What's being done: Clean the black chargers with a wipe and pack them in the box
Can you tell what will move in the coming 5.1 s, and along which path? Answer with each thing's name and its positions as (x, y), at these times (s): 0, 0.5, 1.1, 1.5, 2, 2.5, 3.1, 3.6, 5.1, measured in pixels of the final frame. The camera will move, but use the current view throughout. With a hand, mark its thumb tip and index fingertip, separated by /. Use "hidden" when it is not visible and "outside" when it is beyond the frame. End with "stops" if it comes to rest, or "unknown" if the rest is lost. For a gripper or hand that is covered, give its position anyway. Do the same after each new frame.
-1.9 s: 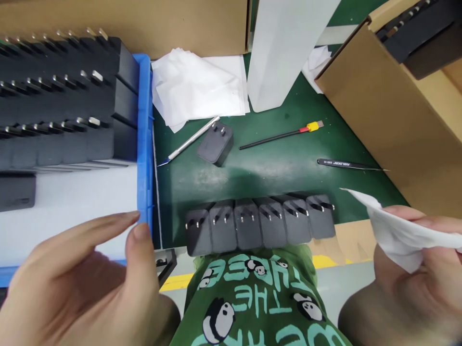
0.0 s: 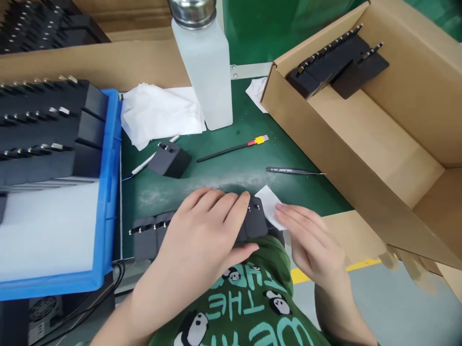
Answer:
white cleaning wipe: (270, 206) (303, 204) (241, 203) (261, 187) (242, 198) (298, 190) (266, 188) (264, 184) (264, 184)
black tweezers: (292, 171) (292, 171) (292, 171) (292, 171) (292, 171) (292, 171) (292, 171) hidden (313, 199)
left hand: (251, 232)/(249, 198) (243, 280)/(241, 252) (246, 248)/(266, 236) (241, 248)/(265, 237) (250, 243)/(265, 238) (252, 240)/(265, 237) (252, 239)/(266, 236) (246, 240)/(266, 234) (255, 239)/(266, 238)
right hand: (293, 236)/(275, 222) (318, 209)/(312, 199) (254, 208)/(237, 207) (278, 195)/(261, 187) (264, 210)/(246, 201) (306, 194)/(289, 186) (294, 200)/(281, 172) unknown

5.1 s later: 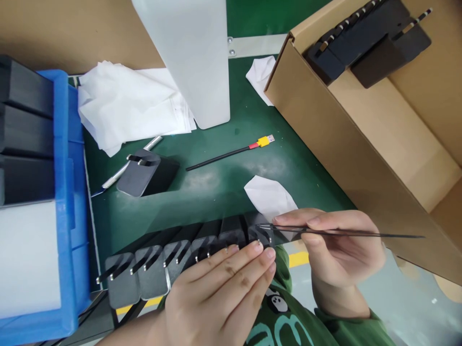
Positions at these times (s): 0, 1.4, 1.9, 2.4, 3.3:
black tweezers: (339, 233) (336, 235) (336, 233) (334, 233) (321, 226)
right hand: (298, 233)/(311, 225) (298, 235)/(311, 226) (297, 234)/(309, 224) (297, 234)/(310, 224) (291, 217)/(284, 215)

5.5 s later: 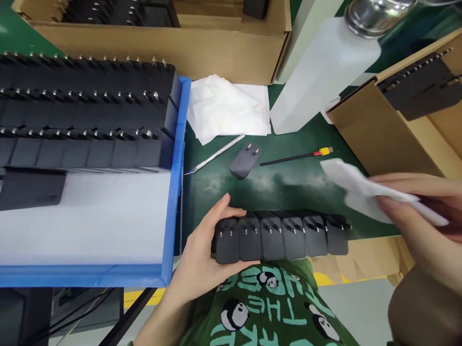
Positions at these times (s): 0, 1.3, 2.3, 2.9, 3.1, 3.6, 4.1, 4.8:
white cleaning wipe: hidden (244, 221) (276, 214) (266, 190) stops
bunch of three black chargers: (249, 239) (249, 239) (249, 239) (249, 239) (249, 239) (249, 239) (254, 241) (213, 261)
bunch of three black chargers: (315, 235) (315, 235) (315, 235) (315, 235) (315, 235) (315, 235) (319, 238) (401, 250)
left hand: (253, 258)/(225, 194) (245, 248)/(224, 192) (254, 256)/(230, 195) (261, 270)/(240, 200) (272, 277)/(256, 210) (270, 249)/(267, 220) (280, 257)/(269, 210) unknown

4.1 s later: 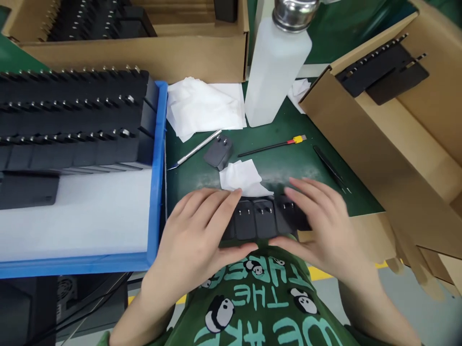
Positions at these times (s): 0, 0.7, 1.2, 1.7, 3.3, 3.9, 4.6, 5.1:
black tweezers: (330, 168) (330, 168) (330, 168) (330, 168) (319, 328) (318, 308) (302, 313) (303, 306)
bunch of three black chargers: (225, 222) (167, 227) (214, 242) (212, 235) (212, 235) (212, 235) (207, 236) (207, 234)
bunch of three black chargers: (286, 216) (338, 213) (308, 220) (333, 221) (311, 203) stops
left hand: (252, 237)/(239, 194) (140, 243)/(173, 190) (152, 208)/(228, 192) (153, 194)/(221, 194) (175, 196)/(226, 197) (171, 195)/(225, 194) (152, 204)/(211, 199) (156, 201)/(205, 198)
right hand: (274, 239)/(287, 197) (406, 205)/(315, 173) (347, 181)/(284, 188) (393, 223)/(326, 182) (303, 297)/(317, 313) (296, 301)/(315, 303) (301, 306)/(292, 302) unknown

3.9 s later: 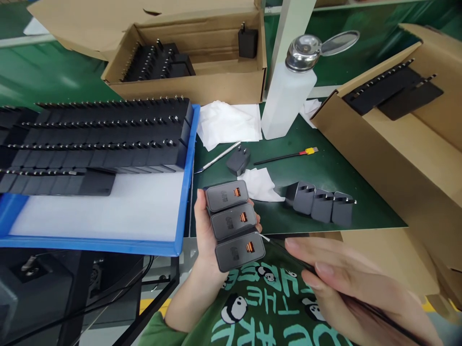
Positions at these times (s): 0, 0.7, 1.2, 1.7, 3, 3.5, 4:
black tweezers: (321, 275) (307, 279) (308, 274) (310, 271) hidden hidden (343, 276)
bunch of three black chargers: (234, 223) (229, 225) (229, 224) (229, 225) (223, 219) (228, 228) (252, 231)
left hand: (205, 187)/(245, 192) (191, 194)/(233, 195) (192, 193)/(228, 194) (194, 191)/(233, 194) (187, 192)/(227, 190) (193, 192)/(238, 193) (226, 191)/(265, 210)
right hand: (305, 283)/(316, 261) (309, 286)/(300, 264) unknown

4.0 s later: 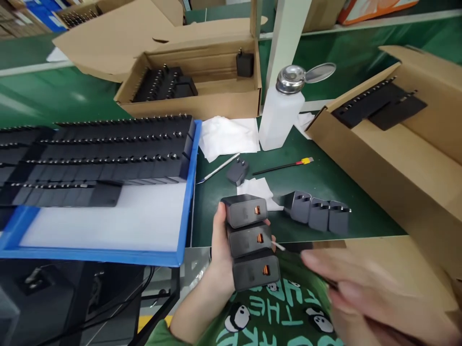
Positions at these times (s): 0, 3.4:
white cleaning wipe: (258, 192) (188, 264)
black tweezers: (328, 281) (362, 221)
bunch of three black chargers: (250, 240) (210, 224)
left hand: (225, 202)/(263, 219) (184, 195)/(218, 203)
right hand: (334, 289)/(333, 281) (243, 298)/(211, 289)

